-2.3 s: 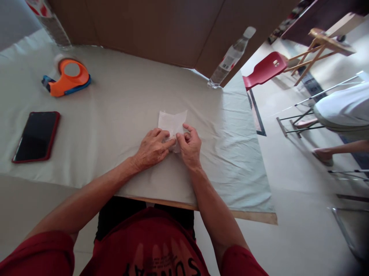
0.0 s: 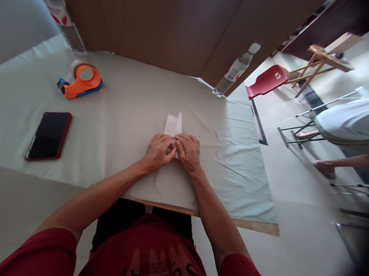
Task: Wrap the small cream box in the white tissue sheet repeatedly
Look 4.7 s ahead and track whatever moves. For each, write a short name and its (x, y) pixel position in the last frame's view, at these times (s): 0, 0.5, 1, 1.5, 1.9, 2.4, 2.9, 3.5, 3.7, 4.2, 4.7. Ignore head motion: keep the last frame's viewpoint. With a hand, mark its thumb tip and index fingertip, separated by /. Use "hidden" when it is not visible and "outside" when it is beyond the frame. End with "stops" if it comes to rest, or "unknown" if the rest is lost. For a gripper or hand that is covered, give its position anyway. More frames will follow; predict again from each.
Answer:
white tissue sheet: (173, 130) (174, 131) (176, 134) (176, 133) (175, 133) (176, 137) (175, 149) (174, 152) (172, 152) (175, 149) (172, 149)
left hand: (173, 147)/(172, 149) (173, 148)/(173, 146) (175, 148)/(177, 145) (175, 149)/(180, 143) (175, 149)/(182, 143) (173, 148)/(174, 136) (173, 148)/(172, 143) (167, 153)/(170, 148) (163, 155)/(172, 146) (165, 149)/(172, 144) (168, 146)/(169, 144)
right hand: (177, 142)/(173, 138) (178, 142)/(172, 137) (186, 136)/(183, 133) (174, 128)/(176, 131) (176, 125)/(177, 128) (178, 130)/(179, 133) (178, 148)/(172, 148) (178, 158)/(171, 150) (176, 161)/(172, 149) (179, 156)/(175, 146) (171, 160)/(172, 140)

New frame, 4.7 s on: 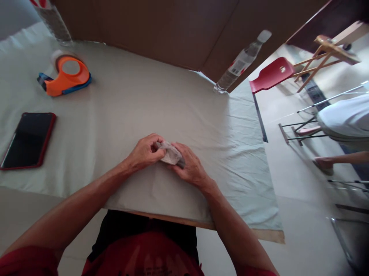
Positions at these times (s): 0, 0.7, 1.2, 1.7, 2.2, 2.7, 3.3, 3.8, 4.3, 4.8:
left hand: (165, 149)/(166, 147) (169, 157)/(165, 132) (169, 156)/(167, 133) (168, 156)/(167, 134) (169, 157)/(169, 138) (168, 156)/(167, 135) (169, 156)/(168, 135) (167, 156)/(169, 140) (169, 160)/(171, 140) (169, 157)/(172, 145)
right hand: (169, 165)/(169, 143) (178, 154)/(183, 138) (170, 158)/(176, 147) (168, 159)/(173, 150) (168, 160)/(174, 154) (167, 159)/(173, 154) (169, 156)/(172, 141) (172, 152)/(171, 147) (174, 147)/(172, 150) (174, 150)/(171, 153)

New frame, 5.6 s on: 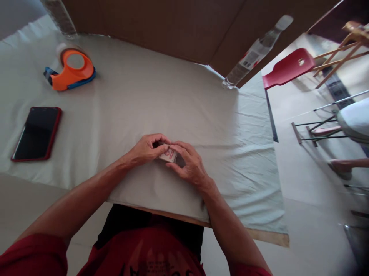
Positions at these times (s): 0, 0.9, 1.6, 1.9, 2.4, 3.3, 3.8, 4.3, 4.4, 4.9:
white tissue sheet: (168, 154) (168, 151) (173, 143) (173, 143) (173, 143) (174, 139) (173, 139) (176, 134) (176, 133) (174, 135)
small cream box: (169, 154) (168, 151) (173, 143) (174, 142) (173, 142) (169, 157) (170, 151) stops
left hand: (168, 147)/(170, 146) (165, 147)/(170, 143) (167, 146)/(164, 124) (170, 150)/(165, 123) (170, 152)/(169, 127) (171, 144)/(173, 133) (164, 135)/(167, 128) (157, 136)/(154, 140) (153, 132)/(150, 135) (161, 136)/(158, 113)
right hand: (166, 164)/(168, 145) (166, 159)/(168, 142) (171, 152)/(178, 133) (186, 150)/(193, 135) (197, 147)/(193, 142) (186, 105)/(185, 110) (185, 131)/(184, 137) (188, 127)/(186, 131) (191, 128)/(191, 132) (193, 129)/(192, 123)

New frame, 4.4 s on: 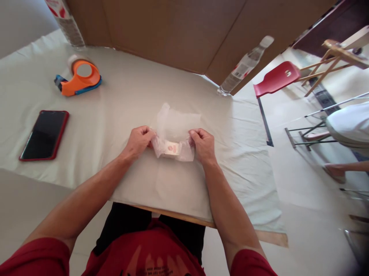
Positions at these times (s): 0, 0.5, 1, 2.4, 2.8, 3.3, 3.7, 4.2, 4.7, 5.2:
white tissue sheet: (176, 135) (175, 137) (174, 146) (168, 144) (169, 143) (167, 146) (168, 143) (167, 141) (166, 142) (168, 133)
small cream box: (171, 149) (171, 149) (171, 149) (171, 149) (171, 149) (222, 156) (171, 146) (168, 144) (166, 145) (169, 144)
left hand: (155, 134)/(152, 137) (162, 137)/(159, 117) (157, 144)/(165, 138) (158, 159)/(161, 133) (162, 150)/(166, 138) (161, 159)/(164, 142) (161, 159)/(167, 133) (160, 160)/(165, 132) (153, 147)/(164, 130) (165, 146)/(161, 144)
right hand: (190, 131)/(190, 134) (192, 131)/(191, 126) (177, 155)/(176, 143) (178, 164)/(179, 140) (176, 164)/(179, 141) (215, 153)/(219, 141) (169, 149)/(165, 133) (168, 151)/(166, 135) (170, 176)/(167, 166) (177, 144)/(177, 147)

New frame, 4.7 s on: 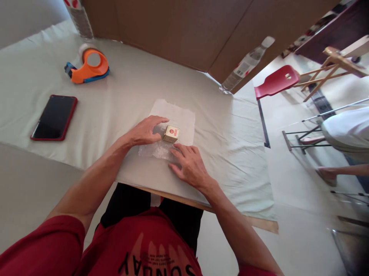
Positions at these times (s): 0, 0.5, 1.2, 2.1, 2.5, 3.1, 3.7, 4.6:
white tissue sheet: (171, 131) (174, 122) (173, 125) (172, 124) (172, 125) (172, 125) (179, 123) (180, 127)
left hand: (158, 135)/(169, 121) (170, 134)/(166, 132) (170, 130)/(165, 133) (155, 125)/(151, 122) (158, 131)/(148, 128) (159, 132)/(154, 130) (168, 124)/(168, 124) (171, 134)/(174, 134)
right hand: (173, 163)/(171, 154) (181, 133)/(181, 136) (179, 132)/(178, 134) (170, 138)/(166, 132) (169, 138)/(166, 134) (169, 138)/(166, 134) (169, 140)/(168, 134) (189, 142)/(196, 136)

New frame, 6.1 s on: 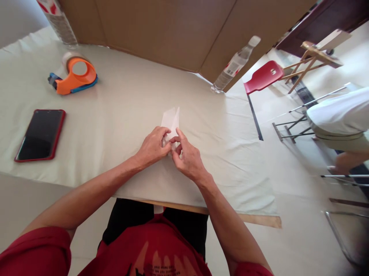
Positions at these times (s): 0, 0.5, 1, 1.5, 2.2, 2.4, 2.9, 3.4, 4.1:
white tissue sheet: (171, 128) (171, 131) (171, 130) (171, 130) (171, 129) (171, 128) (171, 128) (171, 140) (172, 139)
left hand: (170, 141)/(170, 135) (168, 143)/(173, 129) (168, 143)/(176, 141) (168, 144)/(177, 141) (168, 143)/(176, 138) (169, 144)/(175, 139) (169, 143)/(175, 139) (169, 142)/(167, 130) (164, 145)/(171, 133)
right hand: (173, 152)/(174, 128) (178, 134)/(173, 120) (180, 127)/(178, 118) (170, 122)/(174, 121) (171, 118)/(170, 120) (174, 118)/(173, 120) (170, 118)/(173, 118) (172, 139)/(174, 140) (174, 140)/(173, 136)

